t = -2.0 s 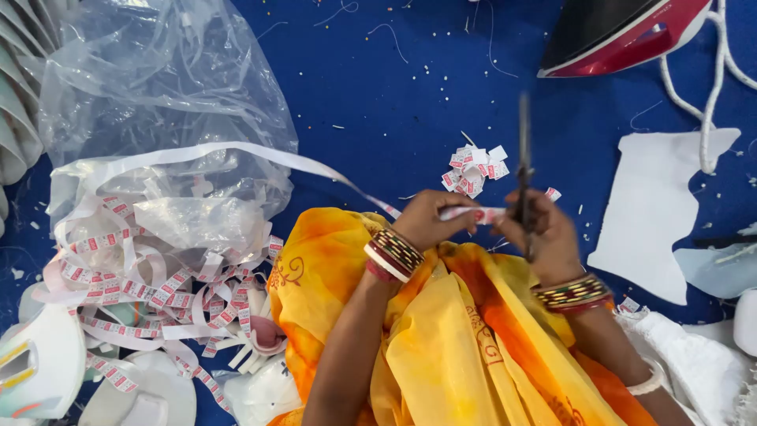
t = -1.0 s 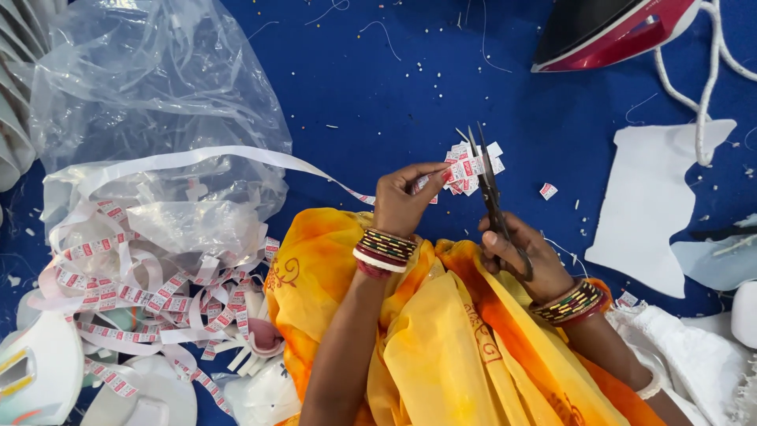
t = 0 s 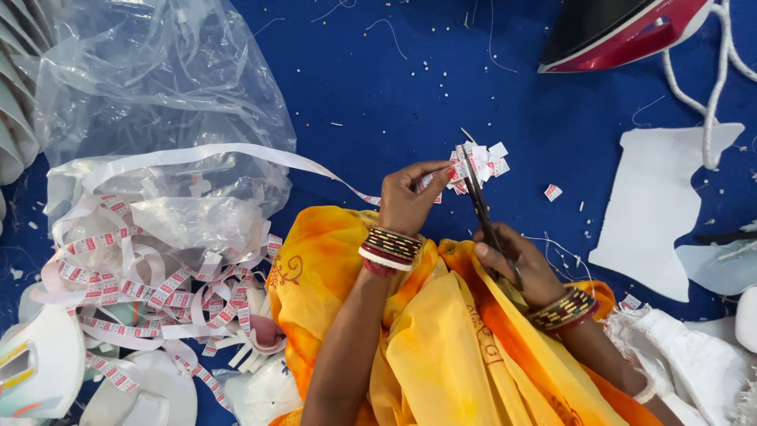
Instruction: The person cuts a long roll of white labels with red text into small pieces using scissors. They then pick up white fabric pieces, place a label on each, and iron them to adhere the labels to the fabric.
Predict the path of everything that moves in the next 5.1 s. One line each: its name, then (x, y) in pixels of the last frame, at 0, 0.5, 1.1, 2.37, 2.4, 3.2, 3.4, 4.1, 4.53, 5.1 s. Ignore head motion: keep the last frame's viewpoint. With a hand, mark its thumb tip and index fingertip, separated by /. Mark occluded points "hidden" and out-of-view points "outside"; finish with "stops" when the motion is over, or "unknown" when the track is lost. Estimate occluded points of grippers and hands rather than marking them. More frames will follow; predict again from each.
left hand: (447, 172)/(450, 163) (452, 174)/(455, 166) (444, 189)/(448, 178) (444, 174)/(446, 168) (444, 174)/(446, 168) (438, 171)/(439, 164) (444, 174)/(446, 166) (446, 174)/(448, 168) (454, 176)/(454, 169) (454, 181)/(455, 172)
right hand: (476, 245)/(474, 244) (472, 241)/(475, 234) (523, 207)/(538, 186) (495, 231)/(489, 226) (495, 231)/(489, 226) (494, 255)/(491, 254) (483, 243)/(479, 240) (480, 244)/(481, 238) (469, 238)/(469, 234) (470, 247)/(476, 236)

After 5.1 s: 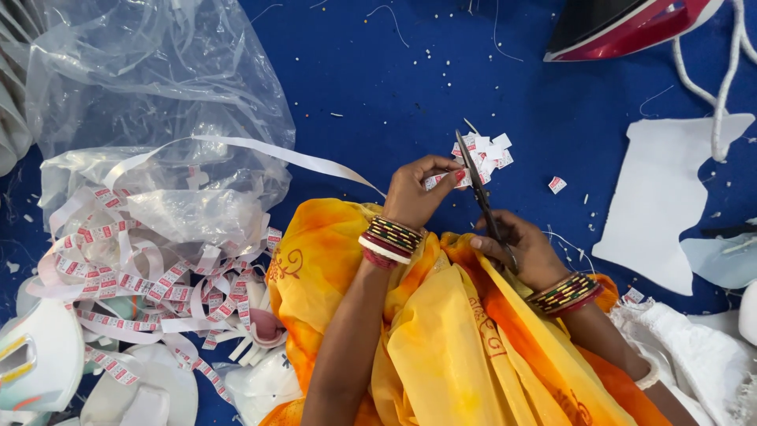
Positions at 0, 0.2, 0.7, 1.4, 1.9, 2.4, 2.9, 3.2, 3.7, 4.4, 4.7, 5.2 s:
left hand: (457, 176)/(458, 167) (475, 205)/(482, 194) (426, 156)/(428, 150) (443, 164)/(443, 160) (446, 164)/(445, 160) (448, 163)/(449, 157) (452, 166)/(454, 163) (469, 194)/(472, 185) (431, 160)/(432, 156) (445, 168)/(444, 164) stops
right hand: (473, 242)/(478, 232) (486, 221)/(498, 201) (520, 244)/(510, 239) (490, 224)/(484, 220) (488, 234)/(489, 227) (476, 227)/(473, 223) (478, 234)/(481, 227) (525, 206)/(537, 182) (495, 253)/(488, 249) (499, 235)/(495, 229) (497, 240)/(496, 232) (487, 248)/(486, 245)

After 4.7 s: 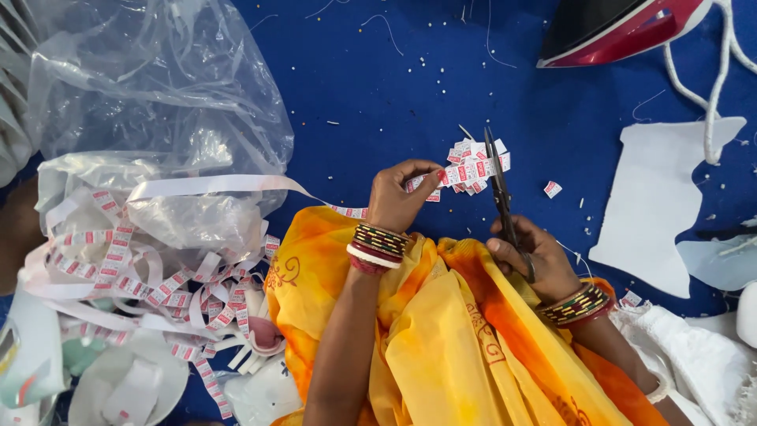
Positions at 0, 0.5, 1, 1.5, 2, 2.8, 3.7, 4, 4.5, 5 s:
left hand: (439, 173)/(439, 170) (436, 170)/(437, 166) (441, 173)/(442, 169) (446, 171)/(446, 165) (448, 168)/(448, 163) (421, 165)/(424, 156) (428, 168)/(432, 163) (433, 169)/(435, 163) (434, 172)/(436, 167) (440, 172)/(444, 167)
right hand: (491, 242)/(491, 234) (481, 250)/(481, 247) (476, 243)/(480, 236) (471, 241)/(470, 238) (474, 242)/(478, 232) (485, 255)/(476, 250) (491, 242)/(490, 236) (476, 243)/(472, 241) (470, 242)/(473, 234) (464, 237)/(463, 231)

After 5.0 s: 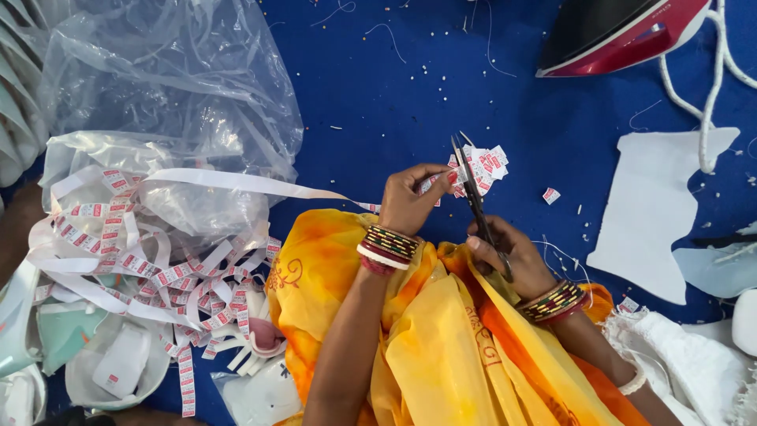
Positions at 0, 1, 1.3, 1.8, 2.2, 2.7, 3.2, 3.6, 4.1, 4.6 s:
left hand: (448, 176)/(451, 171) (417, 165)/(421, 155) (432, 171)/(435, 164) (437, 172)/(441, 167) (435, 169)/(436, 163) (441, 170)/(442, 163) (453, 189)/(457, 180) (429, 173)/(430, 166) (437, 175)/(439, 169) (439, 176)/(441, 170)
right hand: (470, 240)/(469, 235) (491, 263)/(483, 258) (486, 237)/(480, 233) (483, 234)/(479, 228) (488, 244)/(486, 239) (472, 236)/(468, 233) (477, 238)/(483, 228) (518, 224)/(528, 208) (482, 241)/(479, 234) (480, 240)/(480, 231)

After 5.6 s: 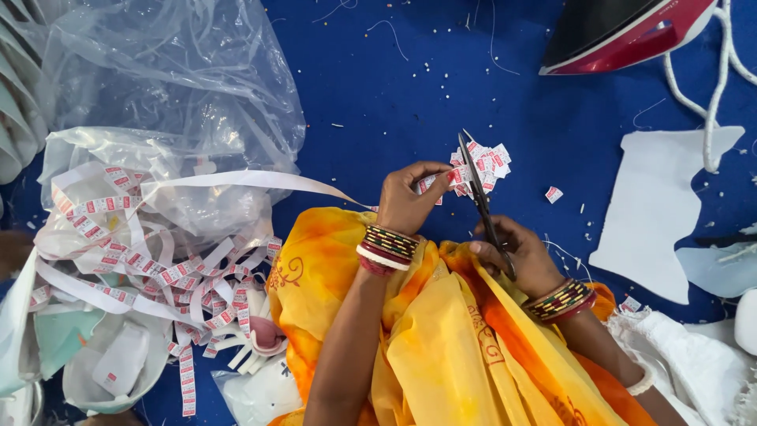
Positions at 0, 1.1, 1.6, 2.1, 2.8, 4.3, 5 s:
left hand: (450, 174)/(450, 170) (435, 175)/(437, 171) (439, 174)/(440, 170) (438, 171)/(440, 165) (444, 172)/(445, 165) (428, 169)/(427, 162) (438, 171)/(436, 165)
right hand: (472, 244)/(476, 237) (486, 235)/(487, 229) (488, 230)/(491, 224) (482, 251)/(483, 245) (477, 247)/(479, 241) (497, 251)/(485, 248) (495, 231)/(491, 226)

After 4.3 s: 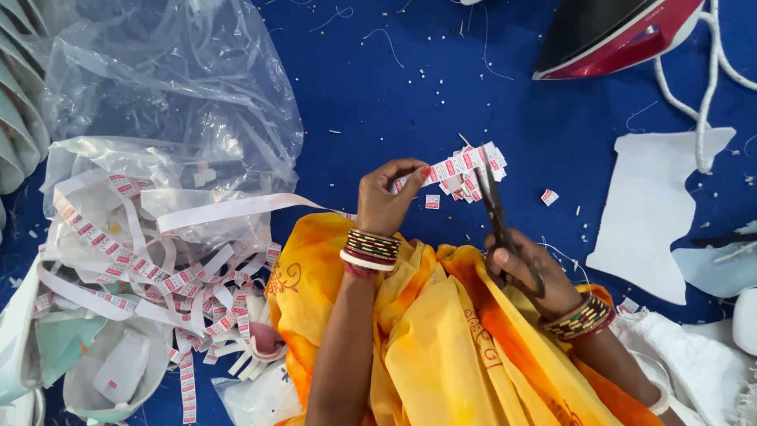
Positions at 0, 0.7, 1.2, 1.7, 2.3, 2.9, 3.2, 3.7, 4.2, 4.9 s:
left hand: (424, 172)/(424, 165) (435, 174)/(432, 168) (423, 168)/(422, 162) (432, 172)/(431, 165) (433, 172)/(432, 166) (442, 172)/(439, 166) (446, 172)/(443, 168) (444, 176)/(439, 150) (447, 176)/(418, 142) (465, 213)/(467, 205)
right hand: (494, 252)/(484, 250) (493, 233)/(489, 228) (495, 254)/(485, 255) (476, 231)/(472, 228) (477, 246)/(480, 239) (467, 235)/(466, 231) (467, 241)/(469, 233) (468, 249)/(463, 245) (462, 240)/(461, 235) (496, 221)/(508, 200)

